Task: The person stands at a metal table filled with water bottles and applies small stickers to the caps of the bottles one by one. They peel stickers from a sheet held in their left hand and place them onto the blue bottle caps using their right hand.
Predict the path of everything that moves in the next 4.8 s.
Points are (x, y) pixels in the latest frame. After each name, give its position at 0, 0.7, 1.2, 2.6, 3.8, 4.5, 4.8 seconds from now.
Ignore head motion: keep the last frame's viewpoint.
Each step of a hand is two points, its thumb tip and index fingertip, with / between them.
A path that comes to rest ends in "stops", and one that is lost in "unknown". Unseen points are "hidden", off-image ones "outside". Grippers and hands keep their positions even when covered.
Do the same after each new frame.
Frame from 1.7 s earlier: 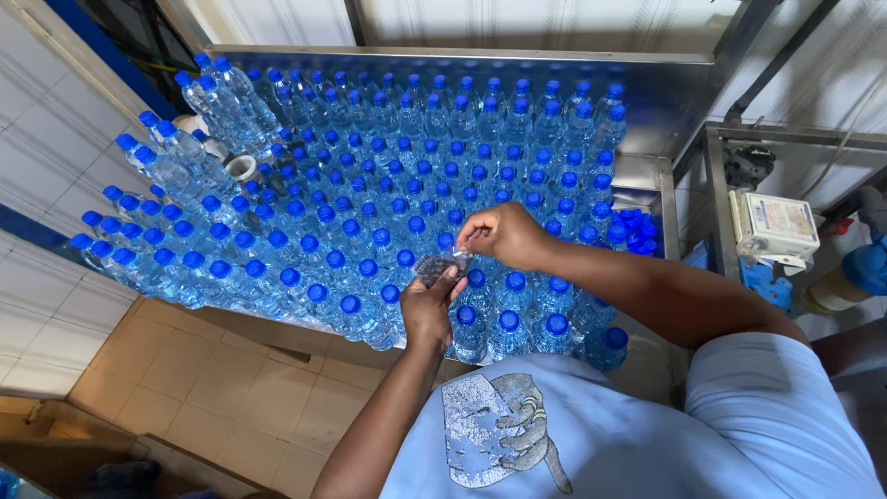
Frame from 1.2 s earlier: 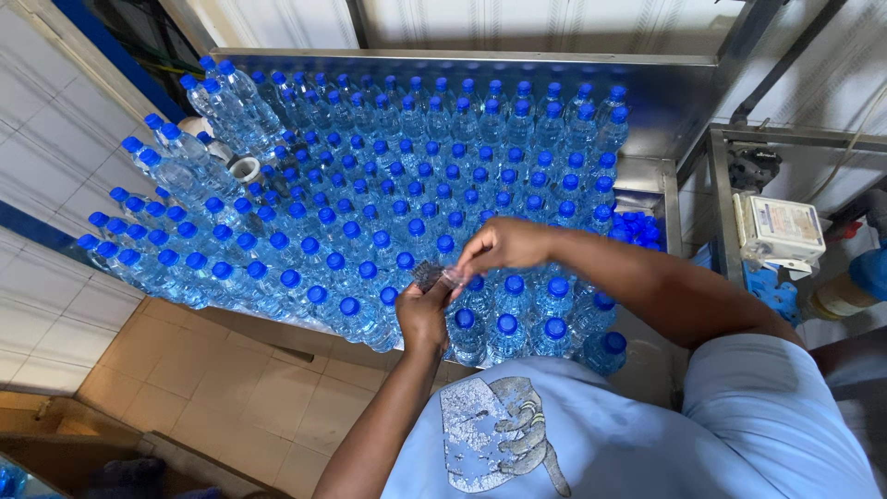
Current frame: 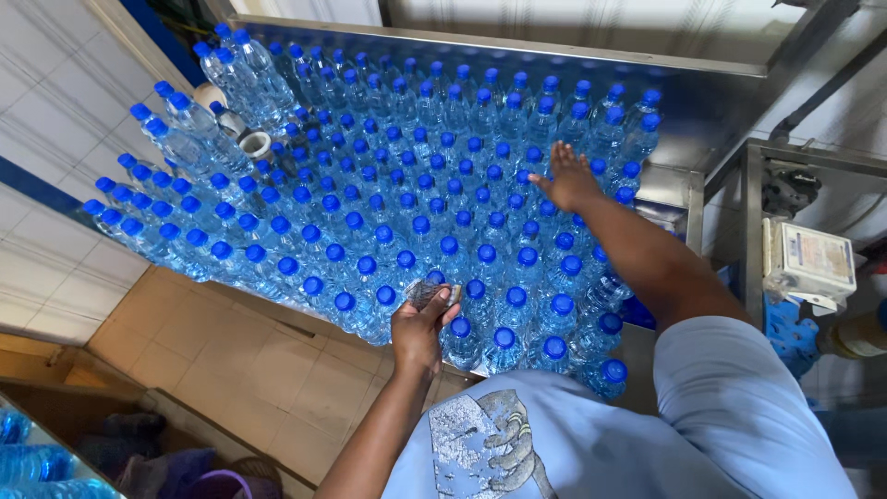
stack of clear plastic cap stickers: (431, 295) (432, 299) (467, 282) (536, 293) (483, 277) (471, 271) (468, 271)
left hand: (447, 293)/(444, 288) (447, 294)/(445, 291) (482, 285)/(482, 279) (549, 298)/(548, 289) (498, 287)/(495, 279) (484, 277)/(482, 270) (479, 277)/(478, 268)
right hand: (529, 176)/(553, 148) (607, 103)/(590, 103) (635, 279)/(625, 277) (588, 317)/(611, 294) (608, 184)/(612, 181) (587, 169)/(590, 165) (579, 179)/(592, 151)

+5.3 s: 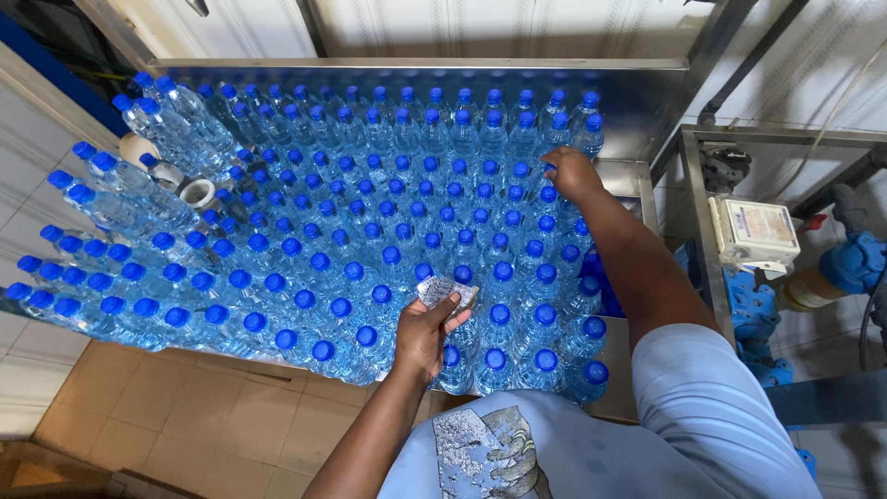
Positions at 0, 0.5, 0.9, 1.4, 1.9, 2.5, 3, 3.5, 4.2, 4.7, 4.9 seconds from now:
stack of clear plastic cap stickers: (445, 292) (430, 292) (426, 289) (425, 294) (438, 299) (432, 304) (431, 303) (424, 307) (424, 313) (503, 313) (521, 323)
single clear cap sticker: hidden hidden (455, 279) (447, 303) (589, 169) hidden hidden hidden hidden hidden hidden
left hand: (455, 298)/(452, 291) (444, 292)/(443, 286) (452, 291)/(446, 281) (453, 293)/(448, 288) (454, 301)/(448, 296) (448, 305)/(443, 302) (447, 306)/(441, 299) (441, 307)/(435, 302) (442, 312)/(436, 306) (531, 334)/(526, 319) (541, 341)/(540, 329)
right hand: (544, 173)/(539, 159) (501, 185)/(493, 171) (453, 280)/(448, 279) (465, 301)/(461, 304) (592, 166)/(592, 162) (580, 163)/(576, 156) (573, 177)/(567, 163) (570, 176)/(573, 159) (542, 171)/(540, 159) (533, 328)/(535, 318) (553, 336)/(551, 320)

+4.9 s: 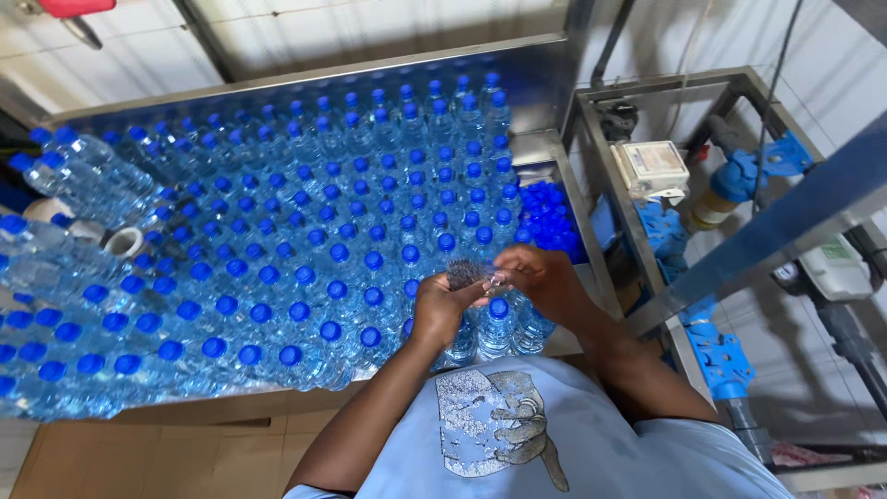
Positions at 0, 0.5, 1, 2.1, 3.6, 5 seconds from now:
stack of clear plastic cap stickers: (470, 274) (463, 285) (444, 275) (442, 283) (430, 275) (412, 277)
left hand: (490, 285)/(488, 276) (483, 295)/(482, 287) (465, 279)/(461, 275) (466, 286)/(458, 282) (452, 274)/(446, 273) (435, 273)/(430, 273)
right hand: (500, 278)/(494, 264) (511, 280)/(494, 276) (514, 216)/(511, 212) (507, 230)/(506, 206) (489, 209)/(484, 204) (479, 209)/(464, 190)

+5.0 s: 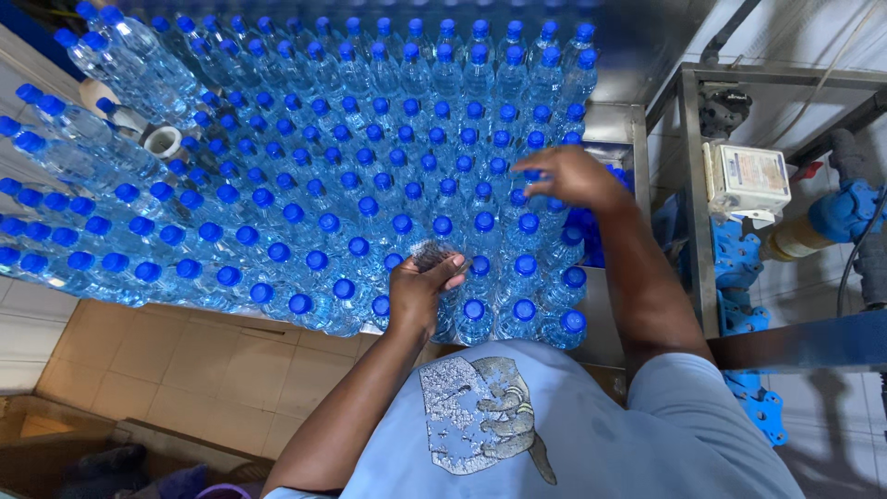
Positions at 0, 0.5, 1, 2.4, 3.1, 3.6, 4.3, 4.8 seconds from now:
stack of clear plastic cap stickers: (435, 256) (444, 247) (441, 258) (447, 246) (442, 247) (447, 255) stops
single clear cap sticker: hidden hidden hidden hidden (473, 240) (473, 258) hidden hidden
left hand: (461, 259)/(456, 257) (474, 253)/(470, 245) (465, 257)/(464, 255) (463, 247)/(466, 239) (471, 255)/(468, 247) (471, 259)/(471, 261) (473, 252)/(474, 250) (466, 244)/(472, 248)
right hand: (527, 195)/(515, 169) (471, 244)/(470, 239) (485, 267)/(477, 264) (536, 184)/(524, 154) (475, 240)/(468, 233) (492, 262)/(485, 257) (581, 173)/(578, 167) (561, 178)/(561, 163)

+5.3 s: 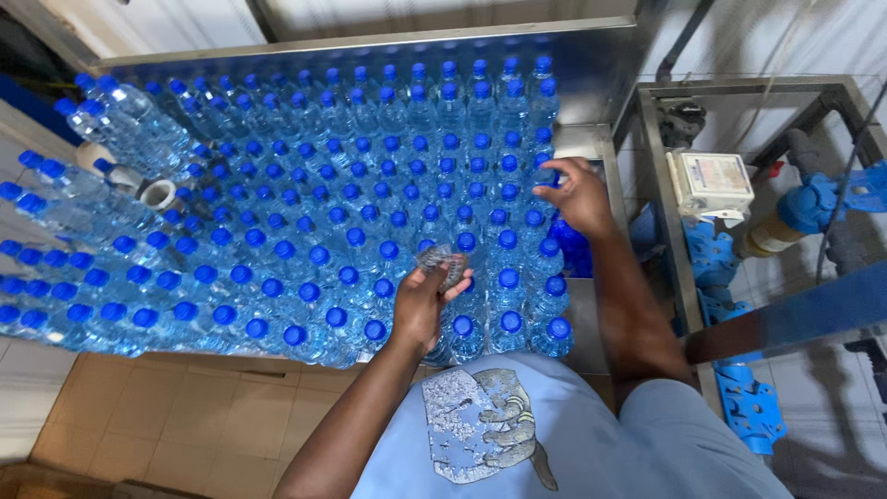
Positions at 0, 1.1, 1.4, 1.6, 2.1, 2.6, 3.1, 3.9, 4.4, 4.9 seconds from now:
stack of clear plastic cap stickers: (442, 263) (422, 272) (418, 269) (423, 270) (426, 270) (429, 267) (414, 267) (413, 271) stops
single clear cap sticker: hidden hidden hidden hidden hidden hidden (432, 248) (508, 154) hidden hidden
left hand: (448, 263)/(456, 257) (440, 270)/(441, 269) (438, 267)/(438, 264) (443, 267)/(442, 266) (446, 266)/(446, 267) (440, 262)/(444, 259) (433, 265)/(432, 260) (432, 268)/(432, 265) (430, 266)/(430, 266) (425, 272)/(426, 271)
right hand: (534, 191)/(542, 166) (490, 196)/(472, 190) (555, 150)/(552, 145) (543, 151)/(542, 149) (541, 170)/(537, 145) (460, 249)/(445, 223) (436, 239)/(432, 237) (509, 157)/(505, 152) (504, 155)/(506, 145) (503, 172)/(492, 155)

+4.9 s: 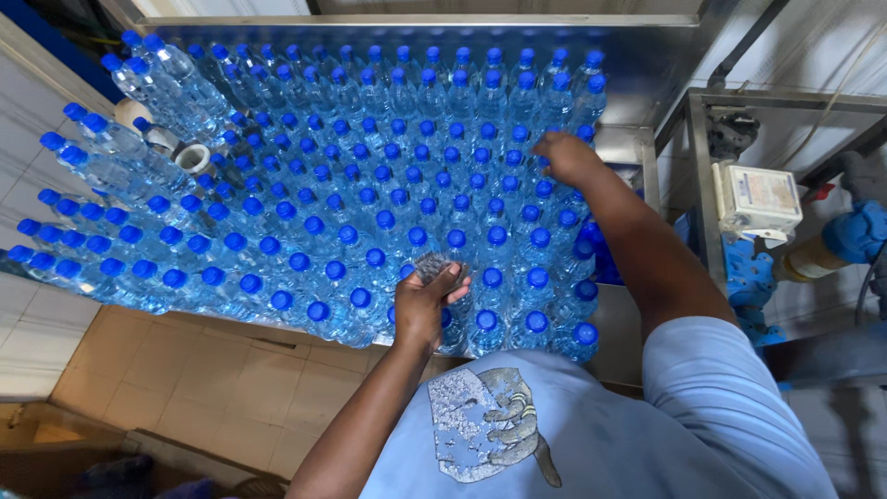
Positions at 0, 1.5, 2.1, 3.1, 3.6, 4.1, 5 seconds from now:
stack of clear plastic cap stickers: (439, 269) (526, 309) (523, 336) (561, 350) (540, 338) (535, 332) (522, 304)
left hand: (458, 268)/(458, 267) (547, 317)/(544, 312) (530, 332)/(537, 329) (583, 361)/(579, 358) (553, 334)/(556, 329) (551, 328)/(548, 321) (543, 300)/(537, 296)
right hand: (543, 172)/(533, 153) (602, 343)/(604, 333) (590, 356)/(578, 340) (610, 392)/(600, 378) (591, 284)/(590, 278) (600, 307)/(600, 284) (609, 260)/(600, 251)

